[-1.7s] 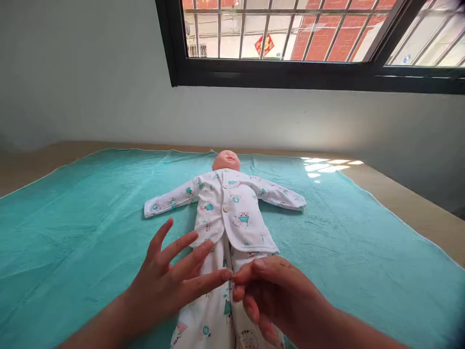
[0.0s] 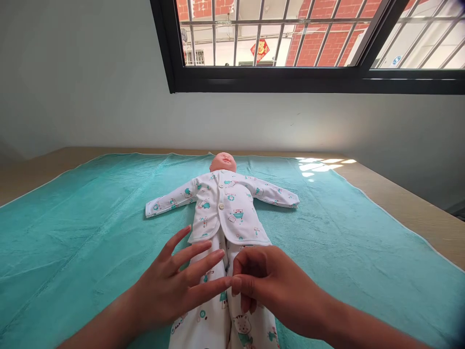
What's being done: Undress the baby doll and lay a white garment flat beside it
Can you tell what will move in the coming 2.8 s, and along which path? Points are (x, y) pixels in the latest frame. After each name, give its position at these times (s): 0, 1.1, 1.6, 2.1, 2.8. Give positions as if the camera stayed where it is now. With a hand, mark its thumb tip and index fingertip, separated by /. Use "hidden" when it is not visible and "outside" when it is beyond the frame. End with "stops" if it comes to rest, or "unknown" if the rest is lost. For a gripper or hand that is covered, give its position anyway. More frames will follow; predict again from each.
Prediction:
left hand: (210, 274)/(229, 279) (203, 279)/(228, 273) (205, 279)/(228, 275) (199, 281)/(228, 272) (214, 283)/(231, 277)
right hand: (223, 281)/(238, 289) (239, 255)/(241, 272) (239, 252)/(242, 267) (236, 256)/(236, 270) (228, 265)/(229, 279)

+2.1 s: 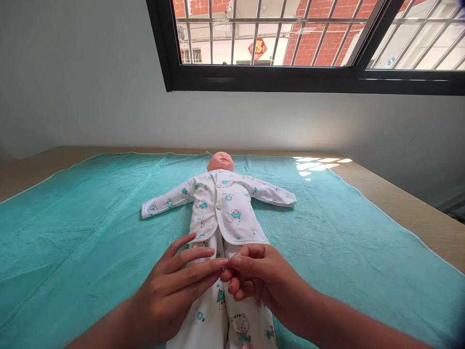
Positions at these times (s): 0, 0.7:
left hand: (196, 283)/(225, 273) (211, 284)/(228, 278)
right hand: (233, 257)/(234, 270) (225, 266)/(226, 280)

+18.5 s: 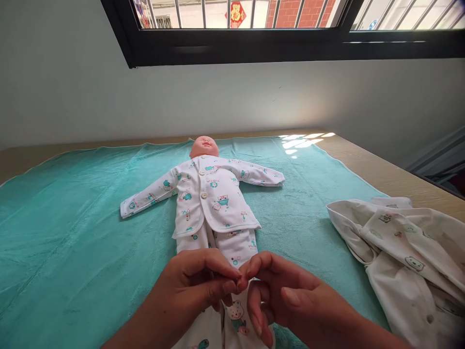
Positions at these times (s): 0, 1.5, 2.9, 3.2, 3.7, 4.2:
left hand: (239, 286)/(241, 283) (213, 253)/(219, 240) (227, 269)/(232, 242) (222, 265)/(228, 237) (222, 260)/(225, 237) (223, 294)/(218, 266)
right hand: (281, 293)/(247, 280) (278, 262)/(277, 268) (256, 315)/(246, 281) (261, 321)/(251, 295) (280, 260)/(274, 261) (286, 234)/(304, 266)

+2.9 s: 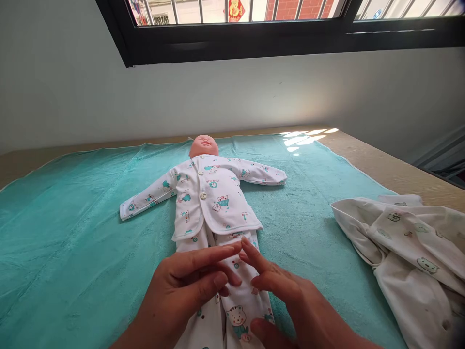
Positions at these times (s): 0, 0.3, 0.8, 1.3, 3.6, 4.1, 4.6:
left hand: (227, 274)/(232, 245) (221, 270)/(228, 240) (221, 264)/(224, 240) (222, 302)/(217, 272) (231, 296)/(238, 318) (239, 302)/(252, 304) (247, 298)/(252, 320)
right hand: (259, 323)/(246, 287) (263, 331)/(252, 302) (283, 265)/(276, 265) (289, 236)/(309, 269) unknown

